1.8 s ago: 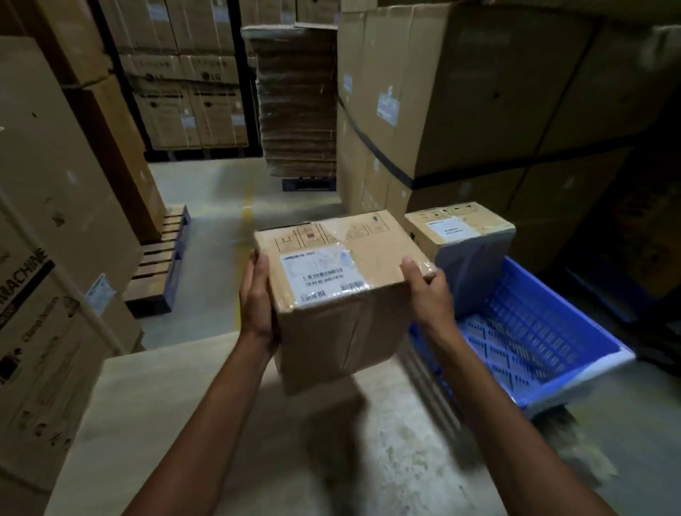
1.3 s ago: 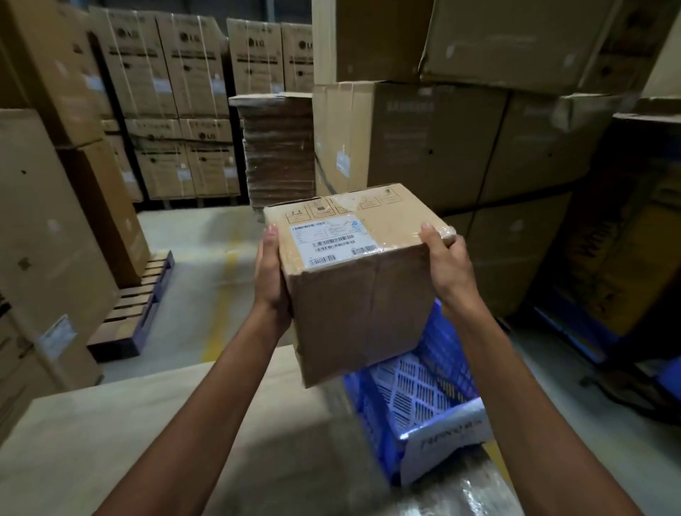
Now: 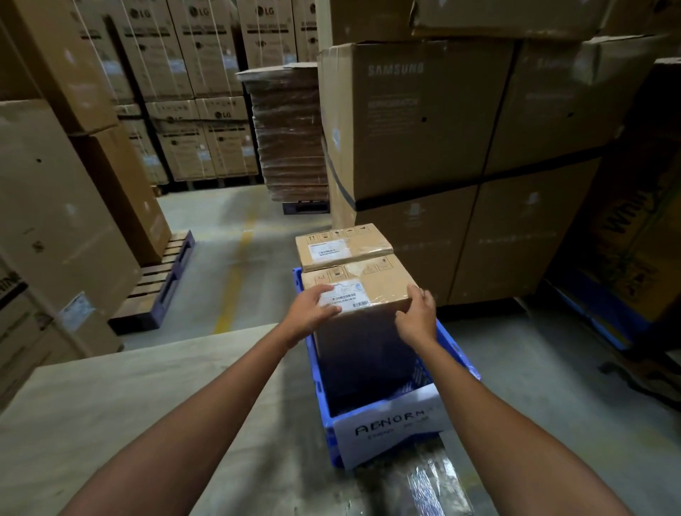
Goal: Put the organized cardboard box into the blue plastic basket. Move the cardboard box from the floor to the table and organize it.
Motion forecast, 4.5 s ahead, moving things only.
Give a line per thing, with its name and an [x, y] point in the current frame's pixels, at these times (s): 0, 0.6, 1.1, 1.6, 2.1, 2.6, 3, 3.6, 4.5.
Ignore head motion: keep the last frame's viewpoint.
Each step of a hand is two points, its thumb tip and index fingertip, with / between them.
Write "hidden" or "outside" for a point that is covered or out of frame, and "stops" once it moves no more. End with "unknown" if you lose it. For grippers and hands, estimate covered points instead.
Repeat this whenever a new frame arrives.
PICO cardboard box with pale torn patches: hidden hidden outside outside outside outside outside outside [108, 487]
left hand: [338, 311]/[331, 289] [367, 338]/[359, 298] [529, 428]/[522, 394] outside outside outside outside outside [0, 501]/outside
right hand: [401, 316]/[408, 289] [403, 347]/[419, 308] [547, 487]/[572, 473] outside outside outside outside outside [180, 466]/[192, 447]

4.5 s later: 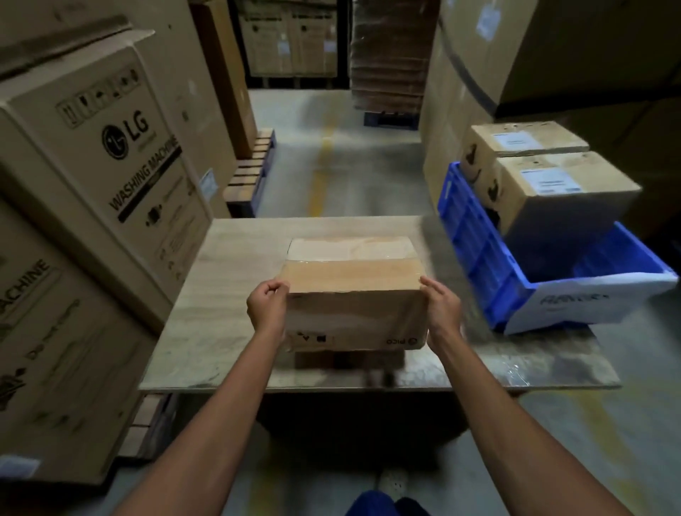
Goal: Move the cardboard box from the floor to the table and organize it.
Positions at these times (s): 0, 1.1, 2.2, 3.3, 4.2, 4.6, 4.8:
PICO cardboard box with pale torn patches: [354, 295] [331, 248] stops
left hand: [288, 285]/[288, 283] [289, 268]/[284, 261] [300, 249]/[298, 240] [354, 247]/[355, 248] [338, 227]/[337, 214] [314, 226]/[304, 210] [313, 230]/[302, 210]
right hand: [421, 288]/[422, 279] [373, 257]/[378, 263] [303, 253]/[311, 245] [371, 248]/[376, 248] [344, 233]/[358, 216] [318, 240]/[324, 218] [313, 239]/[323, 218]

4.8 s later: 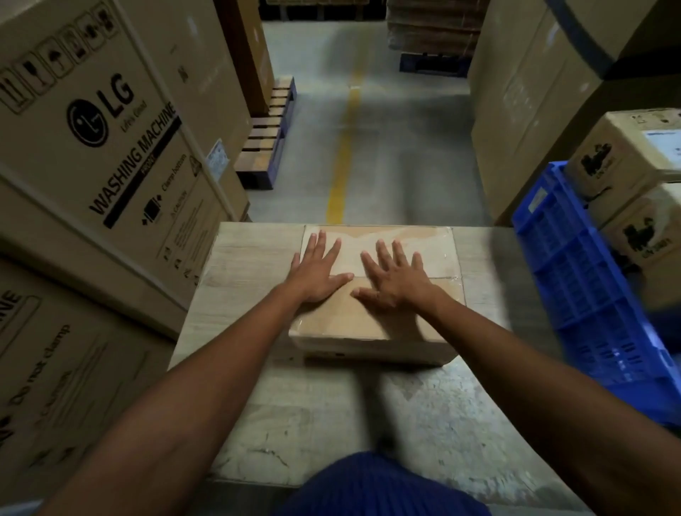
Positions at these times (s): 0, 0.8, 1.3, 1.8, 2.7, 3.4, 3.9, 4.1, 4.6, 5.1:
PICO cardboard box with pale torn patches: [378, 295] [378, 295] [378, 295] [379, 294] [376, 278] [376, 287] stops
left hand: [352, 272]/[337, 236] [368, 304]/[345, 253] [386, 282]/[362, 242] [345, 247]/[312, 238] [296, 256]/[284, 263] [318, 295]/[314, 264] [328, 270]/[326, 265] [333, 261]/[328, 237] [361, 251]/[361, 229] [360, 279]/[361, 268]
right hand: [353, 288]/[365, 249] [386, 310]/[400, 271] [402, 288]/[425, 254] [416, 266]/[454, 250] [465, 268]/[471, 278] [375, 294]/[389, 265] [339, 283]/[357, 270] [333, 280]/[351, 244] [361, 270]/[383, 231] [381, 278]/[391, 259]

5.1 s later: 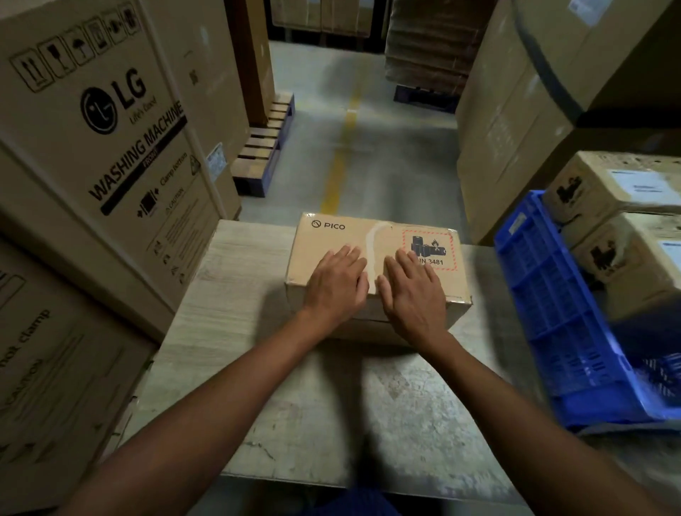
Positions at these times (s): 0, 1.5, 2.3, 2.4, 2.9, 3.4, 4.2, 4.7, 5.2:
PICO cardboard box with pale torn patches: [378, 279] [378, 279] [380, 281] [379, 284] [381, 276] [371, 298] stops
left hand: [361, 276]/[362, 267] [412, 251]/[401, 251] [337, 240]/[307, 218] [332, 242]/[296, 216] [323, 243]/[305, 246] [308, 313]/[299, 306] [342, 301]/[338, 273] [372, 300]/[372, 279] [392, 313]/[393, 287]
right hand: [381, 276]/[390, 261] [413, 263]/[422, 246] [422, 254]/[449, 246] [422, 261]/[453, 248] [446, 256]/[460, 255] [422, 322]/[439, 320] [347, 304]/[348, 279] [379, 299]/[399, 280] [405, 314]/[418, 294]

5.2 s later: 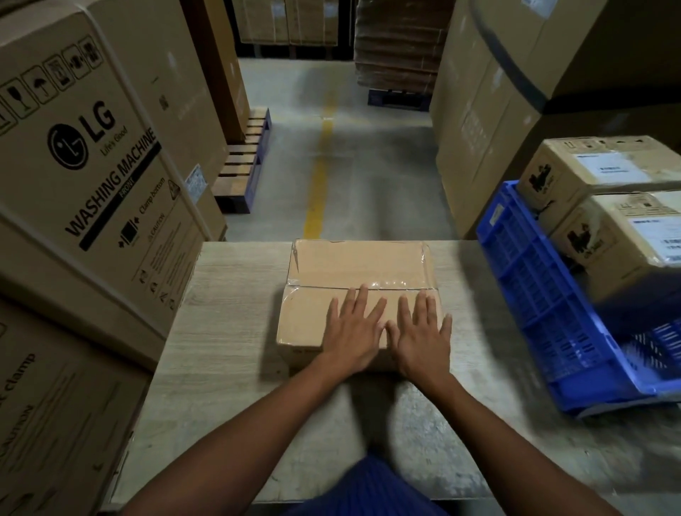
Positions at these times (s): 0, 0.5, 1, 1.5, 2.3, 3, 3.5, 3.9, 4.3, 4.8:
PICO cardboard box with pale torn patches: [360, 303] [360, 303] [360, 303] [360, 303] [359, 304] [360, 280] [362, 289] stops
left hand: [381, 318]/[380, 293] [381, 308]/[378, 286] [387, 285]/[381, 275] [355, 270]/[346, 247] [312, 268]/[287, 260] [287, 236]/[283, 253] [294, 292]/[294, 277] [322, 304]/[320, 281] [328, 287]/[320, 276] [336, 264]/[323, 246]
right hand: [393, 319]/[405, 296] [389, 309]/[407, 291] [388, 296]/[402, 276] [361, 282]/[381, 254] [391, 281]/[411, 277] [427, 250]/[446, 262] [423, 287]/[447, 278] [369, 316]/[357, 277] [336, 290]/[345, 282] [337, 269]/[346, 246]

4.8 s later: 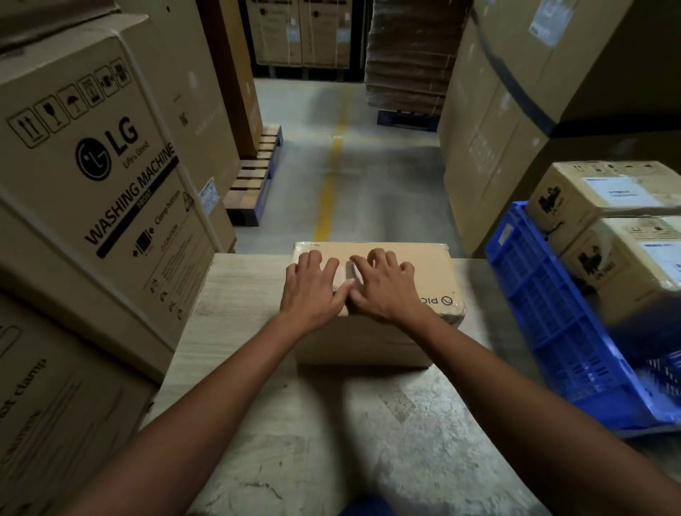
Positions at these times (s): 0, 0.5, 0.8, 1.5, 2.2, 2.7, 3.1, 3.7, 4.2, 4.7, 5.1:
PICO cardboard box with pale torn patches: [375, 301] [375, 301] [375, 301] [375, 301] [375, 301] [376, 303] [394, 282] [332, 324] [365, 291] stops
left hand: [348, 278]/[335, 261] [379, 271]/[368, 249] [378, 273]/[369, 260] [388, 298]/[385, 292] [353, 261]/[334, 238] [330, 261]/[308, 244] [326, 258]/[303, 247] [311, 206]/[339, 228] [319, 258]/[345, 259] [348, 305]/[352, 287] [359, 292]/[359, 269]
right hand: [349, 283]/[357, 261] [367, 282]/[383, 249] [371, 281]/[387, 253] [413, 289]/[415, 292] [411, 278]/[433, 262] [431, 278]/[446, 286] [438, 239]/[453, 248] [392, 231]/[380, 234] [401, 279]/[394, 259] [386, 307]/[383, 295] [378, 296]/[380, 280]

